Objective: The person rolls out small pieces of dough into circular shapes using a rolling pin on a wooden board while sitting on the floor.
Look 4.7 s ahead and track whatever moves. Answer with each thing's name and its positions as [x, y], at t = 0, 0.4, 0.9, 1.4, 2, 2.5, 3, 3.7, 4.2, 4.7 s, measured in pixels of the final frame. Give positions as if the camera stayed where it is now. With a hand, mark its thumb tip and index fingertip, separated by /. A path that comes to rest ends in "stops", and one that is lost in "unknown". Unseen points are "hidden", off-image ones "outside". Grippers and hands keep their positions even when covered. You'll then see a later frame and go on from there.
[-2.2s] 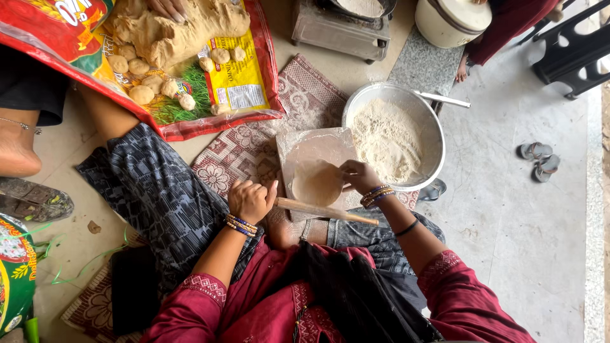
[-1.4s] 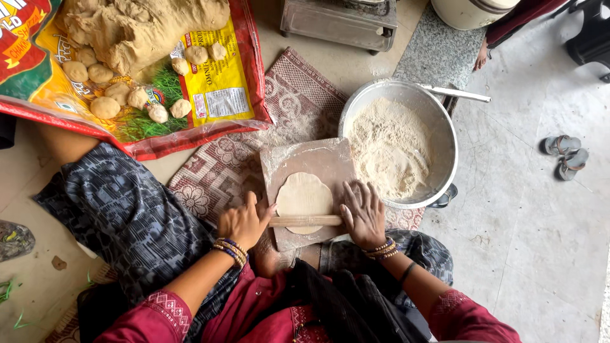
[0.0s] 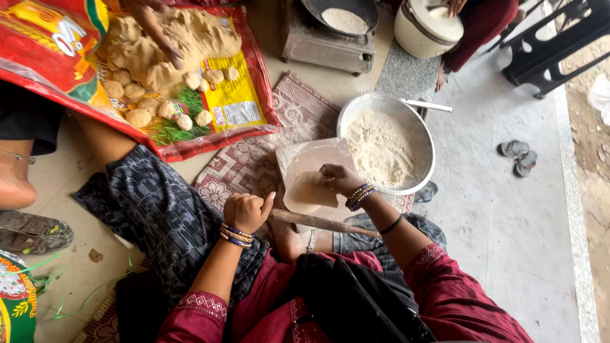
wooden rolling pin: [315, 222] [320, 202] [316, 184] [321, 209] [201, 93] [174, 91] [144, 96] [181, 88] [240, 97] [278, 116]
flat dough round: [310, 192] [321, 183] [321, 183] [316, 183] [310, 177] outside stops
small dough piece: [203, 118] [203, 118] [203, 118] [203, 118] [203, 118] [203, 118] [203, 118] [269, 110] hidden hidden
left hand: [274, 194]/[257, 211] [285, 184]/[274, 197] [281, 157]/[260, 164] [295, 193]/[275, 203] [200, 148]/[225, 150] [196, 145]/[216, 144] [178, 149]/[195, 142] [191, 131]/[220, 139] [256, 138]/[256, 155] [278, 156]/[265, 170]
right hand: [322, 184]/[321, 179] [358, 187]/[361, 179] [350, 168]/[354, 149] [329, 180]/[335, 159] [309, 156]/[311, 154] [338, 47]/[336, 37] [235, 118]/[228, 112] [262, 113]/[268, 113] [337, 190]/[314, 172] [314, 186]/[311, 160]

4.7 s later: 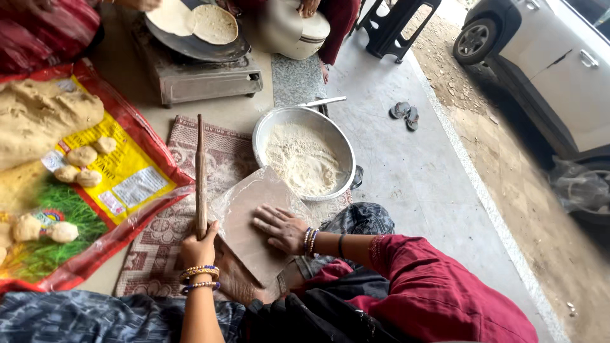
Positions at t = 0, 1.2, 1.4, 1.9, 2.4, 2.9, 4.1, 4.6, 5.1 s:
wooden rolling pin: [201, 181] [185, 195] [178, 195] [165, 198] [195, 197] [236, 208] [273, 260] [276, 271] [258, 229]
small dough piece: hidden [314, 195] [314, 196] [310, 187] [270, 224] [266, 228] [276, 254] [274, 252] [261, 238]
left hand: [217, 223]/[207, 242] [198, 223]/[204, 242] [194, 224]/[198, 241] [183, 225]/[198, 246] [197, 235]/[190, 261] [211, 241]/[198, 264] [237, 270]/[217, 293] [243, 272]/[226, 296] [219, 215]/[190, 211]
right hand: [267, 240]/[254, 216] [311, 185]/[312, 186] [310, 189]/[314, 191] [309, 188]/[308, 183] [274, 225]/[271, 222] [293, 227]/[285, 222] [278, 251]/[271, 244] [293, 240]/[283, 241] [278, 195]/[277, 172]

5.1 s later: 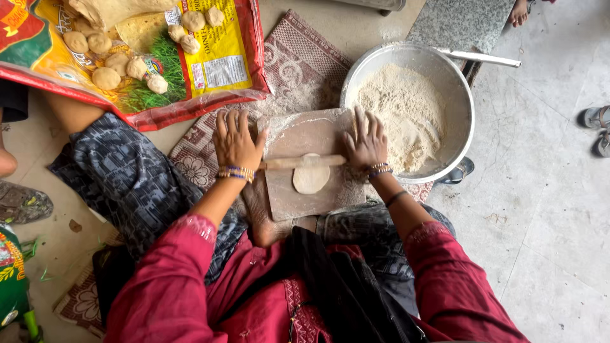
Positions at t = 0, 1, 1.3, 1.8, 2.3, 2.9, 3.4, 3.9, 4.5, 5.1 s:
wooden rolling pin: [303, 162] [296, 142] [289, 206] [297, 209] [301, 197] [297, 200] [300, 177] [303, 180] [298, 144] [302, 150]
small dough piece: [311, 174] [311, 174] [311, 174] [356, 137] [396, 128] [311, 152] [299, 159] stops
left hand: [268, 131]/[245, 114] [264, 99]/[234, 69] [249, 189]/[234, 191] [248, 190]/[234, 205] [254, 175]/[238, 192] [253, 181]/[237, 195] [255, 152]/[243, 156] [264, 161]/[243, 161] [262, 111]/[239, 109] [267, 111]/[245, 104]
right hand: [344, 137]/[357, 110] [338, 114]/[346, 88] [320, 200]/[328, 168] [371, 135]/[368, 132] [412, 124]/[413, 121] [328, 169]/[328, 165] [350, 150]/[358, 126] [343, 159]/[349, 134] [336, 123]/[345, 97] [340, 130]/[350, 105]

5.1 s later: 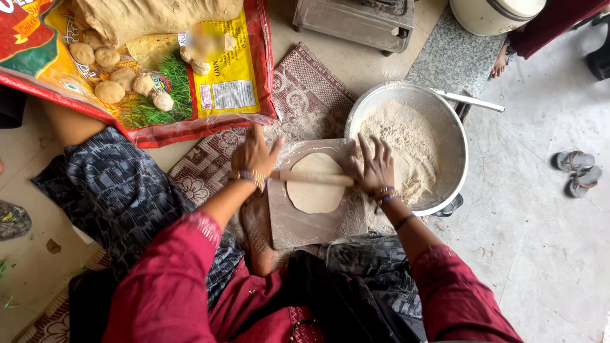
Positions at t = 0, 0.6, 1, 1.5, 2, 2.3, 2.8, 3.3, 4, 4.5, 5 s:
wooden rolling pin: [313, 177] [299, 231] [283, 258] [156, 84] [98, 79] [73, 89] [103, 80] [270, 108] [277, 102] [283, 108] [281, 102]
small dough piece: [315, 183] [313, 198] [315, 194] outside outside stops
small dough piece: [163, 101] [163, 101] [163, 101] [163, 101] [163, 101] [189, 103] [241, 106] hidden hidden hidden [323, 217]
left hand: [281, 137]/[258, 128] [269, 215]/[246, 227] [212, 208]/[200, 225] [161, 144]/[203, 170] [139, 149]/[177, 144] [133, 149]/[153, 141] [154, 135]/[174, 134] [267, 150]/[261, 152] [282, 160]/[268, 167] [281, 160]/[268, 166] [269, 147]/[265, 160]
right hand: [351, 158]/[362, 134] [329, 217]/[332, 187] [317, 179]/[326, 168] outside [307, 78]/[300, 72] [213, 90]/[198, 78] [245, 104]/[239, 102] [300, 213]/[300, 185] [319, 207]/[318, 172] [300, 213]/[297, 182] [326, 224]/[315, 197]

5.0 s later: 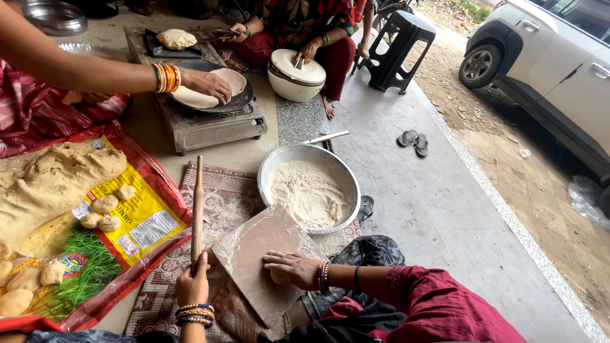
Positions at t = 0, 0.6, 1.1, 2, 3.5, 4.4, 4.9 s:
wooden rolling pin: [197, 217] [173, 231] [167, 231] [232, 244] [281, 290] [245, 260] [245, 254]
small dough piece: [278, 275] [311, 219] [304, 218] [272, 249] [276, 280] [262, 260] [262, 260]
left hand: [206, 255]/[209, 270] [188, 262]/[194, 282] [184, 265]/[192, 286] [193, 277]/[191, 301] [245, 291]/[236, 313] [201, 248]/[187, 266] [207, 244]/[172, 238]
right hand: [285, 281]/[263, 264] [308, 209]/[307, 209] [304, 209]/[303, 210] [283, 245]/[268, 238] [277, 274]/[273, 270] [267, 220]/[266, 199] [261, 218]/[257, 197]

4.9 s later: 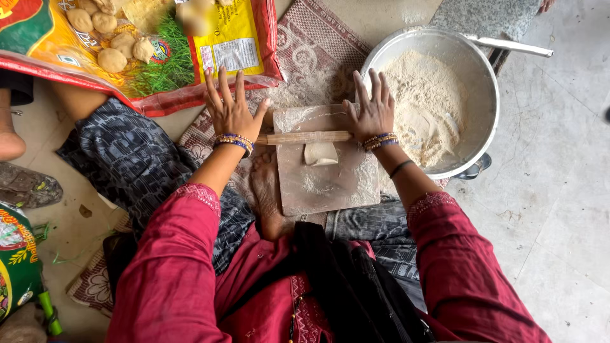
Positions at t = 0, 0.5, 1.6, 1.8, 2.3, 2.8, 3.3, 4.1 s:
wooden rolling pin: [305, 137] [305, 133] [315, 202] [313, 203] [318, 200] [318, 195] [321, 193] [316, 133]
small dough piece: [320, 152] [320, 152] [386, 135] [410, 126] [359, 121] [321, 177] stops
left hand: [271, 105]/[241, 75] [266, 96]/[235, 67] [263, 181]/[248, 196] [262, 183]/[247, 199] [265, 180]/[250, 195] [275, 174]/[259, 179] [284, 179]/[263, 144] [292, 110]/[261, 65]
right hand: [345, 107]/[358, 78] [346, 97]/[357, 66] [383, 143]/[380, 144] [431, 124]/[427, 122] [351, 147]/[352, 144] [377, 174]/[381, 148] [365, 173]/[369, 146] [368, 112]/[377, 84]

